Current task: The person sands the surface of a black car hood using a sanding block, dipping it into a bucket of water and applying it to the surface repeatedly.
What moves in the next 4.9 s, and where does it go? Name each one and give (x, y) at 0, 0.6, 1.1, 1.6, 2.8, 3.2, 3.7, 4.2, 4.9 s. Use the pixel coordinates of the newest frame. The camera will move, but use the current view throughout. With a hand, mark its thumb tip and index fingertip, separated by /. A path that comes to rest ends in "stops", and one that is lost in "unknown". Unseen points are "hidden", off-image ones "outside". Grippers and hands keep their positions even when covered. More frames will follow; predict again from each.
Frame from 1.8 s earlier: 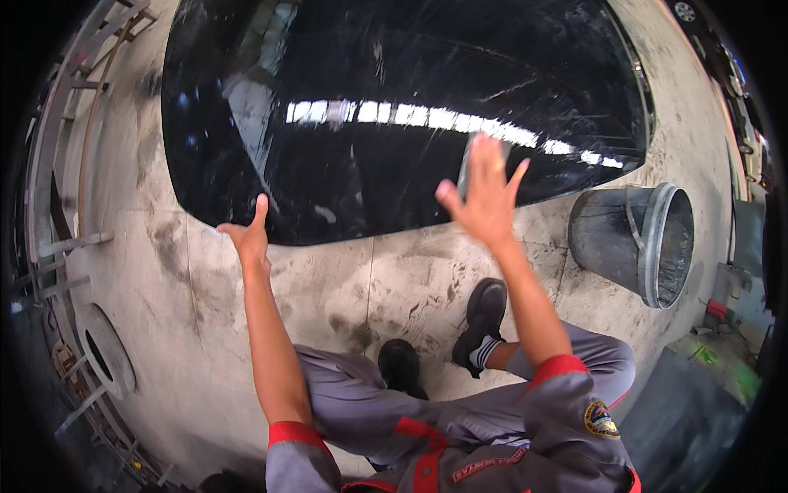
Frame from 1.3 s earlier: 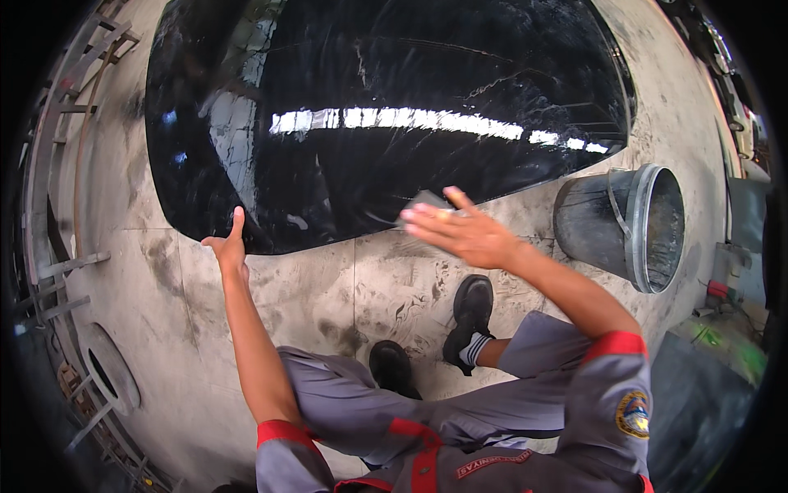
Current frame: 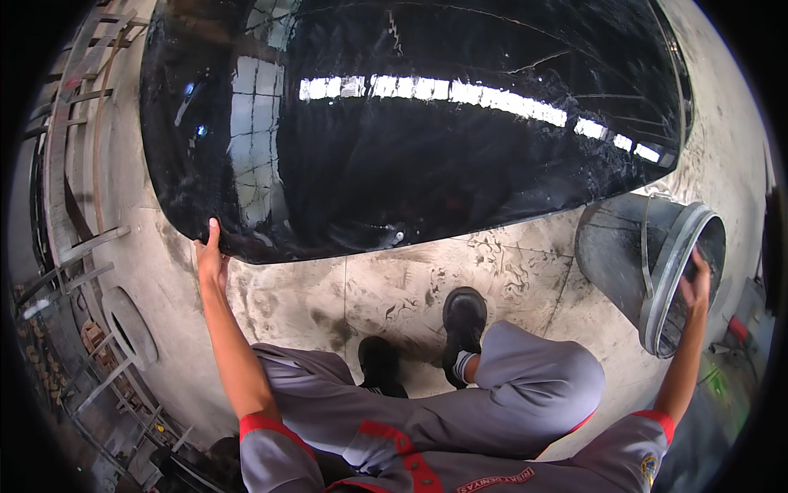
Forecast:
grey sanding block: hidden (517, 135) (532, 145) (530, 166) (542, 137) (416, 208) (339, 186) (328, 200) (365, 146)
left hand: (213, 219)/(209, 225) (221, 207)/(209, 228) (217, 209)/(218, 223) (216, 210)/(214, 223) (211, 211)/(217, 220) (215, 213)/(216, 224) (226, 212)/(206, 241) (232, 203)/(210, 235) (237, 206)/(210, 239)
right hand: (694, 251)/(686, 245) (527, 169)/(519, 118) (506, 162)/(523, 122) (494, 185)/(513, 148) (513, 154)/(532, 117) (398, 253)/(399, 199) (324, 231)/(322, 184) (317, 235)/(306, 188) (345, 181)/(353, 127)

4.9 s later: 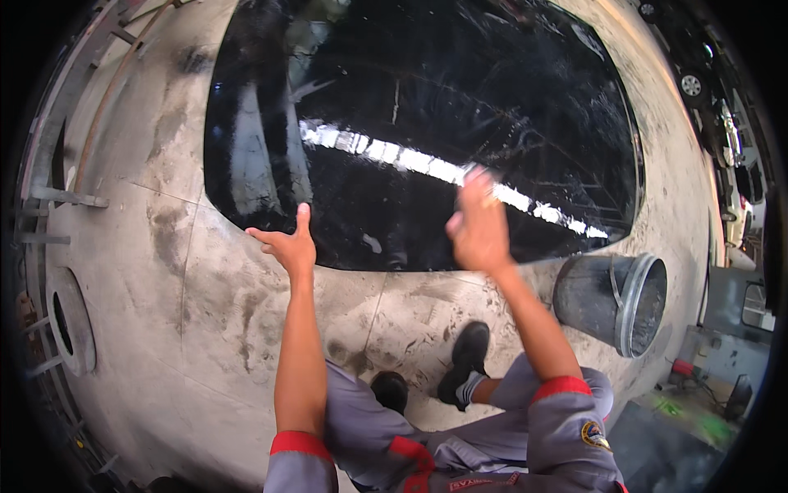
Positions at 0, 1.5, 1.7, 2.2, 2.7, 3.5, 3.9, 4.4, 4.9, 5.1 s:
grey sanding block: (475, 191) (460, 39) (453, 126) (485, 106) (568, 83) (534, 60) (516, 34) (436, 44) (400, 100) (438, 18)
left hand: (305, 209)/(247, 236) (300, 214)/(250, 233) (294, 225)/(246, 246) (295, 226)/(244, 246) (308, 212)/(256, 228) (303, 216)/(252, 232) (317, 207)/(264, 222) (311, 214)/(253, 235) unknown
right hand: (449, 213)/(468, 174) (437, 51)/(448, 28) (441, 157)/(442, 118) (474, 134)/(474, 95) (554, 85)/(561, 68) (518, 66)/(523, 48) (497, 40)/(506, 24) (420, 62)/(425, 35) (396, 134)/(390, 96) (422, 31)/(426, 9)

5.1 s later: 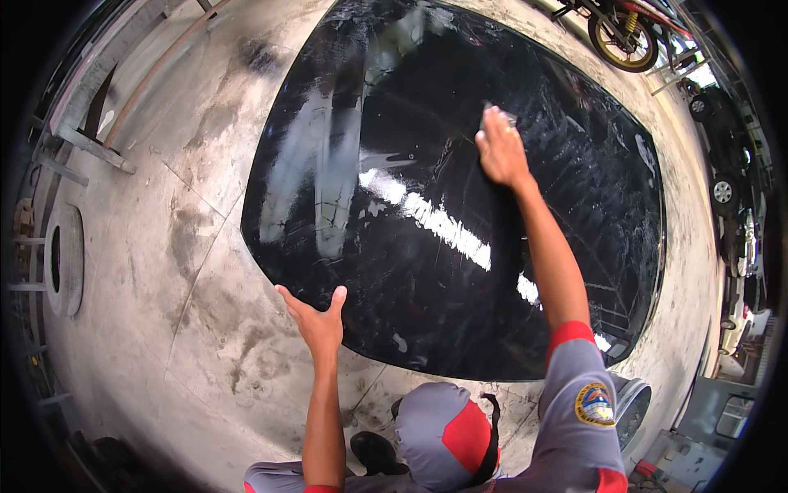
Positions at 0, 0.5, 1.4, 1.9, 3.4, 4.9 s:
grey sanding block: (499, 124) (516, 157) (415, 216) (421, 168) (363, 193) (489, 133)
left hand: (342, 285)/(279, 284) (331, 297)/(265, 294) (324, 299)/(261, 299) (334, 294)/(272, 296) (301, 301)/(290, 313) (301, 294)/(292, 308)
right hand: (479, 135)/(490, 111) (497, 168)/(509, 146) (407, 244)/(404, 203) (411, 199)/(410, 159) (353, 231)/(349, 189) (469, 145)/(480, 121)

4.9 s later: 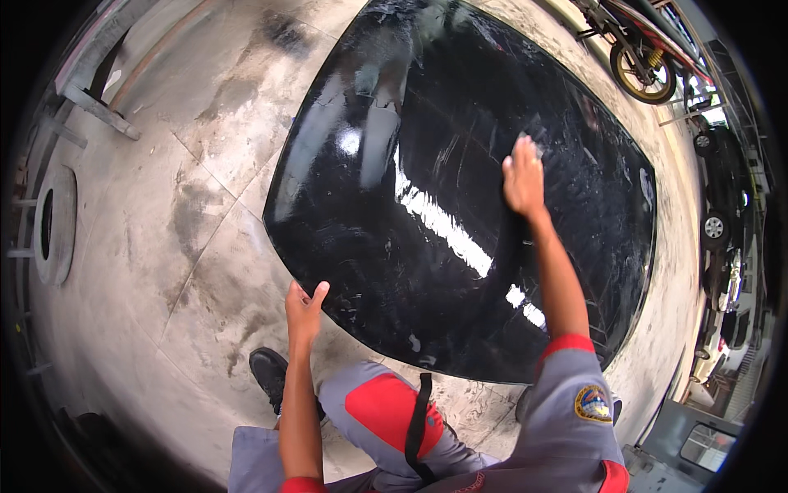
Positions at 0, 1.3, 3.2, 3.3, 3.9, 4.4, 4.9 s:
grey sanding block: (528, 153) (417, 140) hidden hidden hidden hidden hidden
grey plastic bucket: hidden hidden (545, 423) (540, 426) (523, 425) stops
left hand: (325, 281)/(313, 293) (323, 282)/(305, 300) (316, 268)/(300, 279) (314, 269)/(298, 280) (304, 265)/(290, 284) stops
right hand: (508, 160)/(521, 139) (402, 157)/(405, 124) (536, 436)/(526, 430) (529, 437)/(520, 431) (508, 393)/(500, 390) (505, 400)/(497, 397) (510, 414)/(500, 412)

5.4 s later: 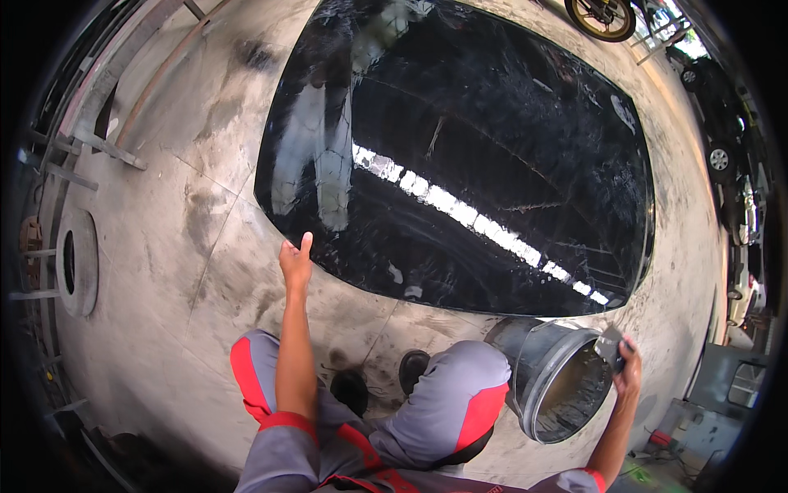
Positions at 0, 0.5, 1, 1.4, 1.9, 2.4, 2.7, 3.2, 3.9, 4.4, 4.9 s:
grey sanding block: (611, 346) (477, 136) (507, 140) (329, 139) (384, 150) (384, 150) (384, 150) (395, 154) (474, 134) (498, 141) (493, 126)
left hand: (307, 231)/(297, 248) (310, 232)/(294, 243) (310, 237)/(296, 249) (308, 236)/(296, 253) (310, 239)/(299, 258) (313, 238)/(302, 256) (308, 240)/(298, 259) (311, 235)/(301, 255) (305, 238)/(289, 249) (305, 241)/(297, 252) (295, 251)/(288, 261)
right hand: (619, 341)/(617, 329) (505, 150)/(500, 124) (492, 155)/(502, 133) (330, 168)/(327, 140) (491, 179)/(481, 148) (504, 118)/(529, 106) (349, 113)/(361, 84) (434, 205)/(409, 182) (516, 137)/(492, 137) (499, 164)/(504, 136) (472, 152)/(486, 128)

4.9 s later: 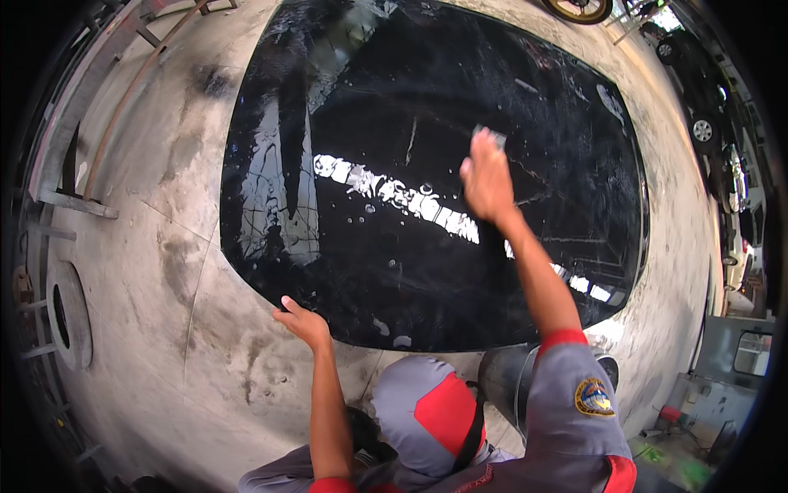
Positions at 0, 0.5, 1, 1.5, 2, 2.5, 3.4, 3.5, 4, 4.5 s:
grey sanding block: (488, 148) (442, 171) (412, 94) (357, 113) (331, 154) (344, 93) (356, 126) (360, 157) (348, 101) (316, 145)
left hand: (282, 298)/(277, 304) (285, 299)/(280, 304) (295, 293)/(289, 299) (296, 297)/(291, 302) (297, 301)/(293, 305) (301, 293)/(296, 297) (298, 298)/(291, 303) (297, 298)/(292, 304) (302, 292)/(296, 296) (301, 297)/(296, 303)
right hand: (463, 171)/(478, 141) (436, 188)/(441, 153) (404, 130)/(409, 99) (363, 146)/(364, 114) (354, 177)/(348, 142) (351, 124)/(350, 95) (373, 156)/(370, 124) (377, 171)/(371, 137) (360, 133)/(358, 102) (343, 169)/(340, 135)

